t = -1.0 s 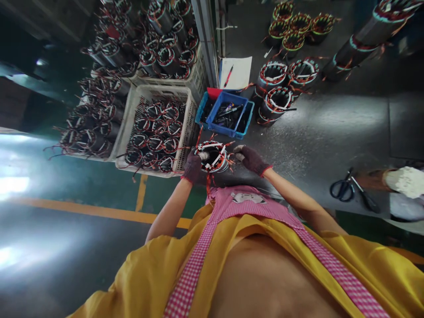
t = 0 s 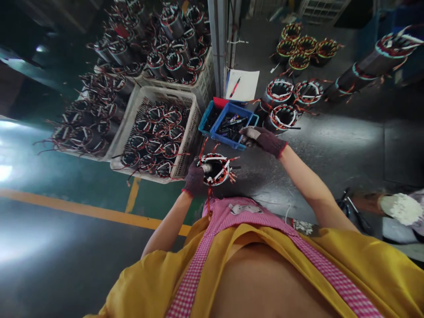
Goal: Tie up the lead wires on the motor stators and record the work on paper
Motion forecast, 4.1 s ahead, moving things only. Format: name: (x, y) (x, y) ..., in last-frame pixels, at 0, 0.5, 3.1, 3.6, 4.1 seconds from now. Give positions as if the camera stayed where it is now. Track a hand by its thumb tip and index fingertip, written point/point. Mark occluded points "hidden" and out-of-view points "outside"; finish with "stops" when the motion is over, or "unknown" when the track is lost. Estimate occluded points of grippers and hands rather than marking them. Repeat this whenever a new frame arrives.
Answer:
stator with white sleeves and red lacing: (215, 169) (215, 169) (213, 166) (237, 170) (281, 172)
right hand: (242, 134)/(242, 137) (244, 133)/(246, 136) (227, 173)/(228, 174) (248, 182)/(244, 179) (287, 159)/(288, 155)

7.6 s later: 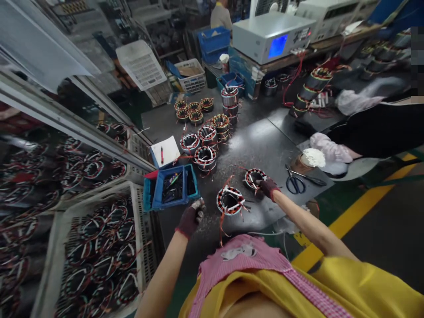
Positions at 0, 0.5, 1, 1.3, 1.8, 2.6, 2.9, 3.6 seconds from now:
stator with white sleeves and red lacing: (242, 159) (255, 128) (267, 100) stops
left hand: (205, 198)/(201, 202) (210, 194)/(208, 198) (225, 191)/(225, 189) (222, 194)/(221, 185) (226, 194)/(225, 192) (225, 206)/(227, 204) (227, 211)/(226, 207) (231, 215)/(232, 215)

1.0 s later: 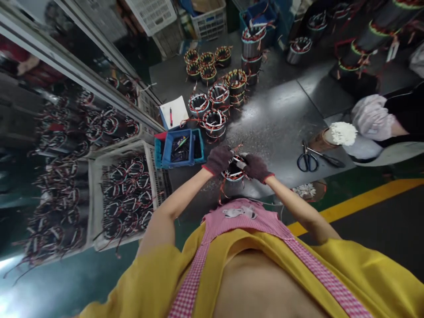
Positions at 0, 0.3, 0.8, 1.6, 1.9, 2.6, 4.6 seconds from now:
stator with white sleeves and red lacing: (234, 168) (233, 166) (233, 170) (234, 169) (234, 170) (232, 171) (242, 148)
left hand: (230, 159)/(231, 158) (227, 163)/(226, 154) (230, 163)/(230, 161) (228, 174)/(230, 172) (229, 178)/(229, 175) (232, 182)/(234, 182) (231, 168)/(232, 166)
right hand: (238, 164)/(237, 158) (239, 162)/(237, 157) (237, 163)/(237, 155) (236, 176)/(233, 168) unknown

